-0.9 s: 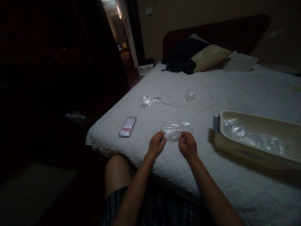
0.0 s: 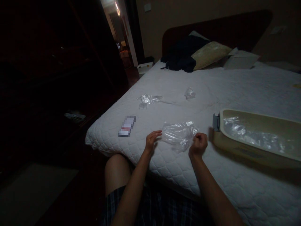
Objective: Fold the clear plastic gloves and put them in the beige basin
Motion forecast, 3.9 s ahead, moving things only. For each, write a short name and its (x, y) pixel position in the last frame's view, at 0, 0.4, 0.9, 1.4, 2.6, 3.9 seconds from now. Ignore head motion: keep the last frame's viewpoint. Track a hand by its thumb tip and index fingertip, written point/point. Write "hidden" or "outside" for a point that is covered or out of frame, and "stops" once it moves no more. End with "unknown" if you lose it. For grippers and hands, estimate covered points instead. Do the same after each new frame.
clear plastic glove: (178, 135) (179, 136) (181, 137) (178, 137) (178, 137) (174, 143)
left hand: (157, 133)/(161, 134) (163, 138)/(164, 131) (166, 139)/(167, 136) (163, 138)/(164, 138) (166, 139)/(166, 134) (165, 140)/(166, 136)
right hand: (196, 137)/(195, 138) (177, 150)/(177, 144) (179, 151)/(179, 152) (185, 155)/(183, 156) (187, 135)/(187, 136) (178, 135)/(177, 134)

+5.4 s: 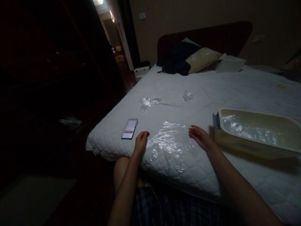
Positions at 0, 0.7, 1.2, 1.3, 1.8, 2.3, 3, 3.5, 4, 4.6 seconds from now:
left hand: (146, 133)/(148, 133) (136, 137)/(138, 136) (141, 138)/(141, 135) (145, 139)/(144, 134) (154, 137)/(158, 135) (157, 137)/(157, 135) (157, 145)/(153, 146) (158, 146)/(156, 148) (155, 139)/(157, 142) (158, 141)/(158, 142)
right hand: (194, 129)/(193, 127) (146, 152)/(147, 150) (150, 143)/(149, 145) (152, 141)/(152, 142) (163, 137)/(164, 138) (168, 139)/(168, 142) (163, 137)/(163, 137) (162, 138)/(161, 139) (168, 137)/(167, 137) (170, 135)/(170, 136)

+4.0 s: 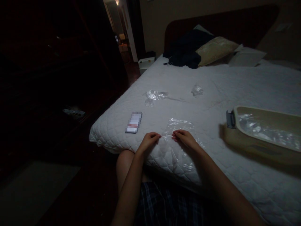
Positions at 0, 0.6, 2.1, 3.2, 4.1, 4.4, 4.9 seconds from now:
left hand: (161, 135)/(162, 138) (163, 137)/(163, 137) (209, 159)/(207, 158) (188, 136)/(190, 135) (183, 133)/(184, 133) (184, 134)/(185, 133) (191, 149)/(192, 147)
right hand: (174, 133)/(174, 133) (176, 131)/(177, 132) (220, 134)/(217, 133) (199, 138)/(196, 135) (197, 138)/(196, 136) (197, 138)/(196, 136) (196, 135)/(193, 135)

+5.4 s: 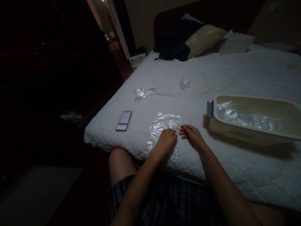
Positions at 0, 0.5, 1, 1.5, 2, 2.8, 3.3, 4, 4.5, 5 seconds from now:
clear plastic glove: (165, 133) (166, 135) (166, 137) (166, 137) (166, 139) stops
left hand: (176, 139)/(176, 138) (146, 139)/(148, 137) (152, 144)/(151, 147) (164, 157)/(162, 154) (169, 162)/(169, 154) (153, 122)/(153, 125) (155, 123)/(155, 122) (155, 124)/(154, 123) (155, 124)/(155, 121) (154, 122)/(155, 121)
right hand: (183, 127)/(181, 127) (186, 130)/(185, 131) (176, 148)/(178, 150) (178, 146)/(180, 149) (179, 145)/(181, 149) (179, 120)/(180, 123) (178, 122)/(178, 120) stops

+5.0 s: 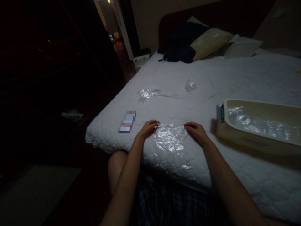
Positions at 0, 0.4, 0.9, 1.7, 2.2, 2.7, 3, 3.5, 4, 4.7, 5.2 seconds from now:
left hand: (159, 124)/(160, 124) (155, 122)/(156, 123) (169, 131)/(169, 131) (156, 127)/(159, 129) (158, 131)/(158, 129) (153, 126)/(153, 126) (136, 124)/(133, 122) (140, 124)/(138, 120) (154, 127)/(154, 127) (159, 127)/(160, 127) (159, 120)/(160, 120)
right hand: (186, 127)/(185, 125) (188, 126)/(186, 124) (172, 128)/(173, 130) (191, 129)/(189, 130) (186, 132)/(187, 129) (187, 130)/(187, 129) (187, 129)/(187, 130) (187, 129)/(186, 130) (191, 127)/(189, 128) (185, 127)/(186, 127) (183, 120)/(184, 120)

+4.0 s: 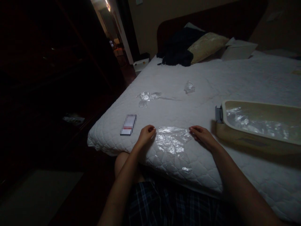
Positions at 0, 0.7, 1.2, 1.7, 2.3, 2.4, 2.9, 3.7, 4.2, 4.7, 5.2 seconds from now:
left hand: (155, 129)/(155, 129) (160, 129)/(161, 129) (160, 122)/(161, 122) (156, 132)/(160, 132) (156, 138)/(158, 137) (156, 138)/(158, 138) (156, 130)/(158, 126) (176, 136)/(175, 133) (173, 134)/(171, 132) (165, 128)/(166, 126) (154, 129)/(153, 129)
right hand: (191, 128)/(190, 129) (185, 128)/(186, 128) (183, 121)/(184, 122) (188, 130)/(187, 130) (186, 138)/(183, 137) (186, 138)/(183, 137) (184, 133)/(182, 127) (182, 127)/(178, 121) (175, 123)/(176, 119) stops

